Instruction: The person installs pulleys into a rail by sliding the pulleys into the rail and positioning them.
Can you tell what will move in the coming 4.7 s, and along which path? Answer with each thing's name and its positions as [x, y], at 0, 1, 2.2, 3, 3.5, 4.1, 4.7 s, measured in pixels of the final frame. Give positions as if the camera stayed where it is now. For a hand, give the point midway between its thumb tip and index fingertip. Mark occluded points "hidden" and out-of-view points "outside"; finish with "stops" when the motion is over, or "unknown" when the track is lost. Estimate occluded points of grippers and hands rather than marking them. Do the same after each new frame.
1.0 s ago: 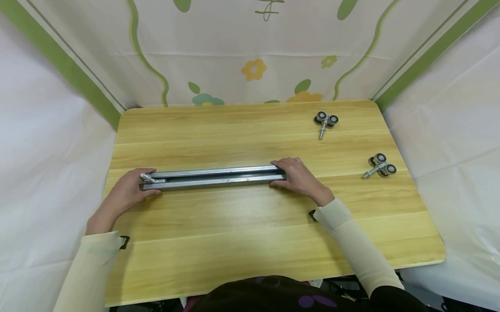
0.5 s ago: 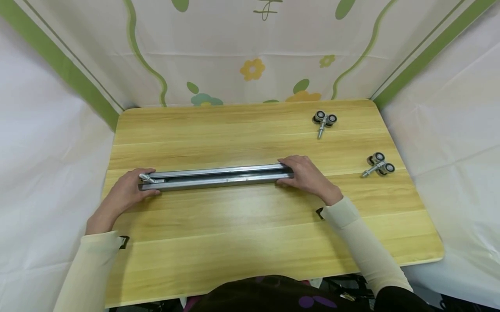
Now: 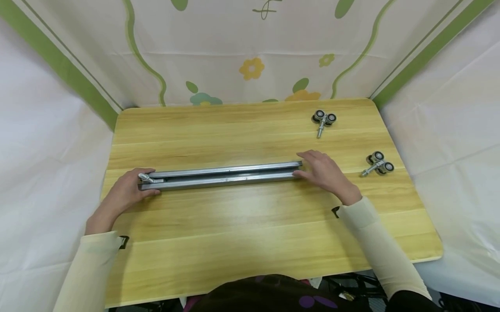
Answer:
right hand: [297, 166] [364, 168] [366, 173] [371, 159] [389, 154] [387, 158] [387, 157]

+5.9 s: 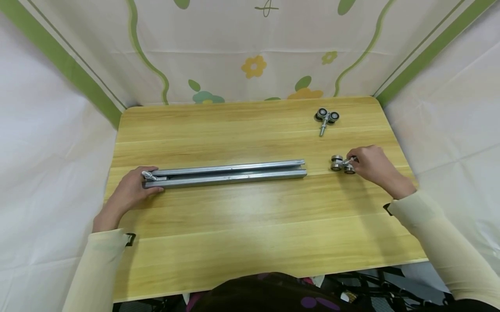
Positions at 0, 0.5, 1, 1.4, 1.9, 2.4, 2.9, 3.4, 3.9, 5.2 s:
metal pulley with black wheels and bolt: [343, 164] [326, 168] [316, 169] [313, 169] [308, 168] [301, 167] [298, 167] [292, 167] [286, 168] [265, 170]
right hand: [353, 159] [334, 164] [323, 165] [317, 166] [310, 166] [302, 166] [300, 165] [294, 166] [289, 166] [269, 169]

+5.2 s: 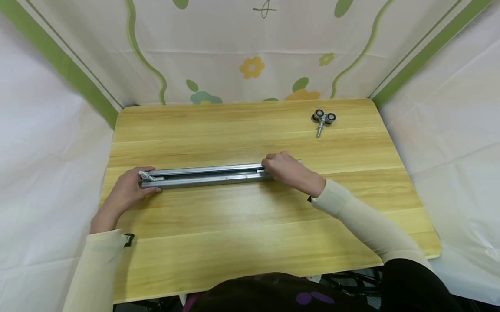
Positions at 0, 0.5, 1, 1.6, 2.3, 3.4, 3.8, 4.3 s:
metal pulley with black wheels and bolt: [263, 170] [251, 171] [243, 172] [230, 173] [221, 174] stops
right hand: [267, 169] [257, 170] [250, 169] [237, 170] [228, 170] [214, 174] [237, 153] [294, 129]

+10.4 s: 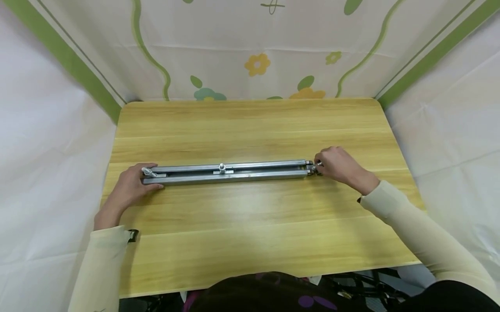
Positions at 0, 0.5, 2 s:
metal pulley with black wheels and bolt: [314, 167] [311, 168] [293, 167]
right hand: [318, 166] [315, 167] [293, 169]

